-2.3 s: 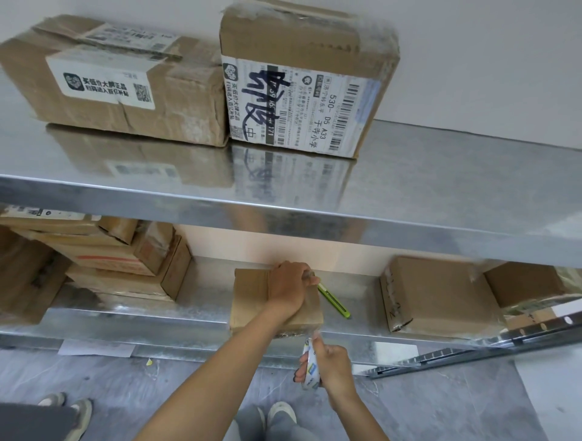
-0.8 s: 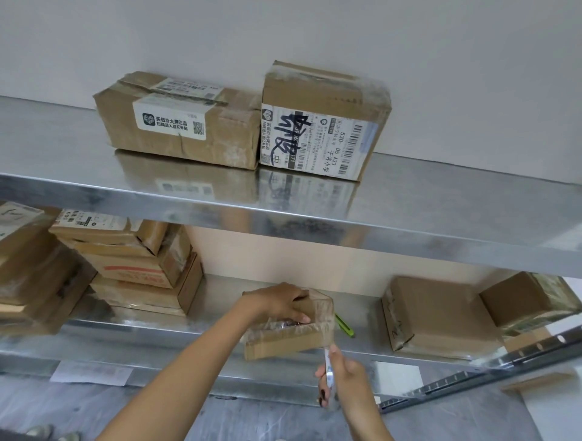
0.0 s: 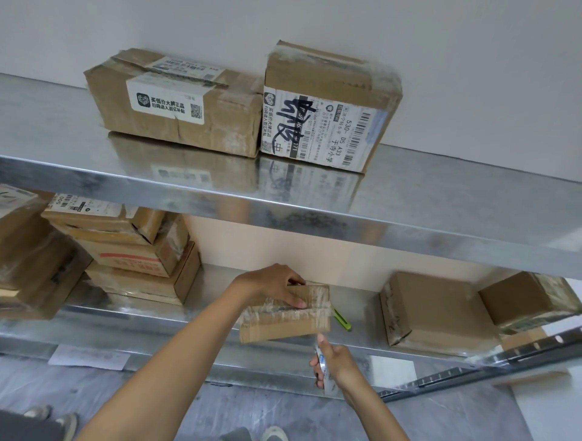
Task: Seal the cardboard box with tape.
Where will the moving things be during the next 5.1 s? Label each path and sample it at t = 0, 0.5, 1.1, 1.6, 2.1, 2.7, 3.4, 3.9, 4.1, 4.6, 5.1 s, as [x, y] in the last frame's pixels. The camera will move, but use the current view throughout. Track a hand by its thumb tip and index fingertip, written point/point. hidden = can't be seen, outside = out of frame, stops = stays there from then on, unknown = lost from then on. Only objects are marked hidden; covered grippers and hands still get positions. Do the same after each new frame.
small taped cardboard box with label: [286, 313] [284, 301] [284, 301] [284, 300] [284, 299] [284, 299] [283, 300] [283, 301] [284, 300] [283, 300] [284, 308]
roll of clear tape: [323, 368] [319, 361] [320, 358] [320, 353] [319, 351] [319, 349] [318, 350] [319, 349] [319, 350] [318, 347] [323, 341]
left hand: [307, 307]/[305, 288] [325, 313]/[316, 284] [317, 277]/[314, 282] [312, 268]/[311, 276] [312, 267]/[311, 275] [313, 267]/[310, 275] [309, 268]/[308, 278] [309, 269]/[306, 278] [309, 268]/[306, 277] [308, 268]/[311, 274] [299, 319]/[311, 275]
right hand: [318, 333]/[312, 368] [314, 330]/[308, 363] [316, 325]/[310, 360] [316, 319]/[310, 352] [316, 317]/[310, 352] [317, 316]/[309, 349] [317, 317]/[308, 351] [318, 316]/[308, 350] [318, 316]/[309, 351] [317, 317]/[309, 350] [322, 307]/[312, 340]

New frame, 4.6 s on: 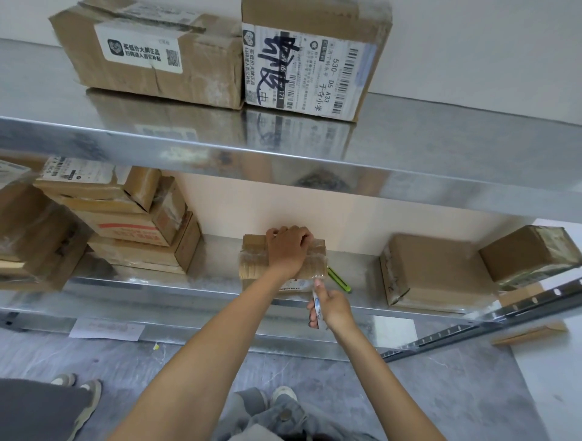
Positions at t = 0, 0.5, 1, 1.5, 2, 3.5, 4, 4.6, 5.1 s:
small taped cardboard box with label: [283, 265] [284, 271] [284, 276] [284, 276] [285, 276] [284, 278] [283, 281] [280, 271] [288, 277]
roll of clear tape: [317, 306] [322, 300] [322, 301] [320, 315] [325, 313] [319, 325] [318, 324] [312, 316] [319, 301]
left hand: [306, 233]/[310, 239] [299, 282]/[310, 239] [304, 268]/[308, 240] [299, 270]/[305, 243] [300, 261]/[306, 236] [323, 277]/[306, 250] [303, 248]/[306, 256] [289, 300]/[294, 253] [304, 273]/[305, 258]
right hand: [316, 278]/[309, 309] [321, 268]/[311, 299] [327, 277]/[313, 305] [326, 291]/[312, 320] [326, 305]/[315, 326] [318, 299]/[313, 328] [317, 298]/[312, 326] [316, 289]/[303, 317] [325, 284]/[311, 309]

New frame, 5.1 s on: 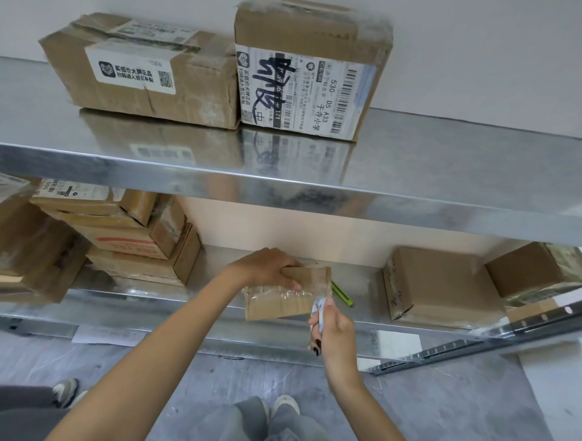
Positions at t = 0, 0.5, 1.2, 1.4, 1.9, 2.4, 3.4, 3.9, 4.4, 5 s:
small taped cardboard box with label: [287, 292] [287, 287] [287, 274] [285, 280] [284, 278] [280, 266] stops
roll of clear tape: [318, 320] [315, 335] [313, 311] [314, 308] [315, 305] [311, 302] [312, 314] [316, 316] [315, 315] [309, 316]
green utility knife: [341, 293] [341, 293] [341, 293] [341, 293] [341, 293] [341, 293] [341, 293] [341, 293] [341, 293] [333, 281]
left hand: [304, 289]/[306, 272] [302, 283]/[301, 272] [300, 290]/[297, 240] [298, 281]/[296, 246] [298, 275]/[301, 247] [291, 276]/[298, 242] [283, 282]/[289, 249] [288, 302]/[288, 300] [321, 294]/[318, 290] [314, 294]/[315, 293]
right hand: [325, 301]/[310, 328] [322, 308]/[308, 338] [319, 282]/[308, 313] [320, 288]/[305, 316] [324, 297]/[305, 319] [319, 299]/[303, 315] [312, 295]/[311, 320] [316, 294]/[318, 318] [324, 291]/[309, 301] [330, 282]/[336, 278]

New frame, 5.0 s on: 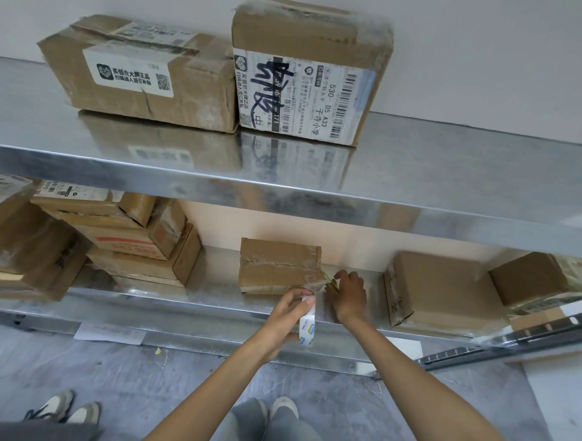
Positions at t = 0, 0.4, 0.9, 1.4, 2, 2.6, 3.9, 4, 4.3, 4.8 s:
green utility knife: [333, 286] [342, 288] [358, 280] [350, 271] [332, 279] [313, 269] [317, 295] [321, 297] [311, 272] [302, 281]
right hand: [330, 286]/[336, 282] [339, 285]/[340, 282] [356, 268]/[345, 263] [350, 265]/[355, 264] [333, 274]/[329, 275] [321, 258]/[315, 263] [321, 292]/[318, 294] [325, 292]/[323, 295] [315, 275]/[312, 263] [301, 297]/[306, 271]

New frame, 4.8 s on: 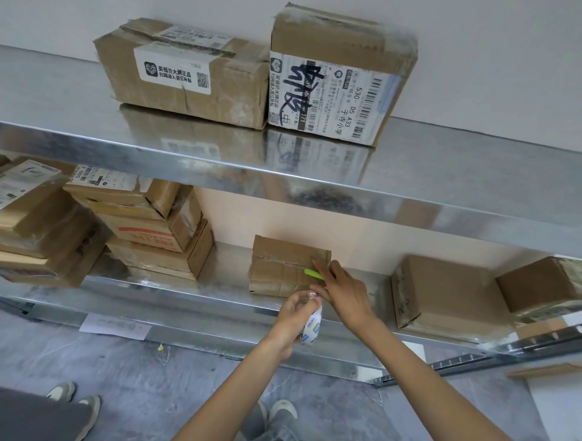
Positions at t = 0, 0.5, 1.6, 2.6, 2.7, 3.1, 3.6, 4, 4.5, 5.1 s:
roll of clear tape: [311, 322] [308, 331] [312, 330] [319, 260] [314, 256] [314, 263] [325, 271] [353, 277] [354, 284] [357, 284]
green utility knife: [316, 275] [320, 276] [342, 276] [342, 285] stops
left hand: [320, 294]/[319, 294] [318, 307]/[317, 306] [326, 307]/[325, 303] [338, 259]/[323, 239] [335, 257]/[317, 237] [334, 271]/[318, 242] [341, 279]/[332, 250] [345, 289]/[332, 239] [283, 257]/[269, 231] [281, 268]/[257, 254]
right hand: [311, 294]/[316, 269] [320, 289]/[319, 257] [351, 288]/[345, 270] [338, 248]/[334, 246] [337, 251]/[333, 248] [328, 257]/[337, 246] [332, 251]/[333, 247] [368, 256]/[360, 251] [343, 292]/[344, 281] [322, 285]/[329, 275]

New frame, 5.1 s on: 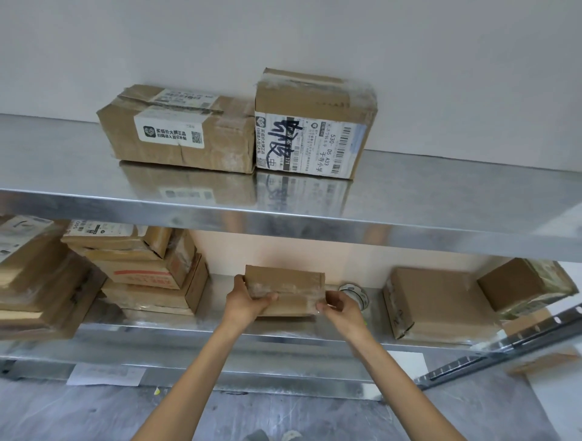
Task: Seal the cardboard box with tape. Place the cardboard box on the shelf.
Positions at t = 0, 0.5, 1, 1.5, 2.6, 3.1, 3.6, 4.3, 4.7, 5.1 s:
small taped cardboard box with label: [285, 291] [330, 322] outside outside [444, 148] stops
plain brown cardboard box: [441, 306] [441, 306] [441, 306] [441, 306] [441, 306] [441, 306] [439, 306] [435, 301] [351, 294] [289, 288]
left hand: [277, 294]/[253, 283] [314, 324]/[265, 294] outside/[572, 347] [522, 201]/[476, 170] [423, 185]/[420, 158] [467, 336]/[476, 317] [422, 314]/[398, 297] [411, 321]/[403, 300] [320, 324]/[312, 301] [248, 306]/[243, 287]
right hand: [318, 306]/[324, 295] [370, 325]/[386, 312] outside outside [569, 193]/[581, 161] [549, 336]/[540, 334] [508, 335]/[500, 320] [504, 340]/[501, 317] [413, 333]/[408, 311] [331, 322]/[331, 303]

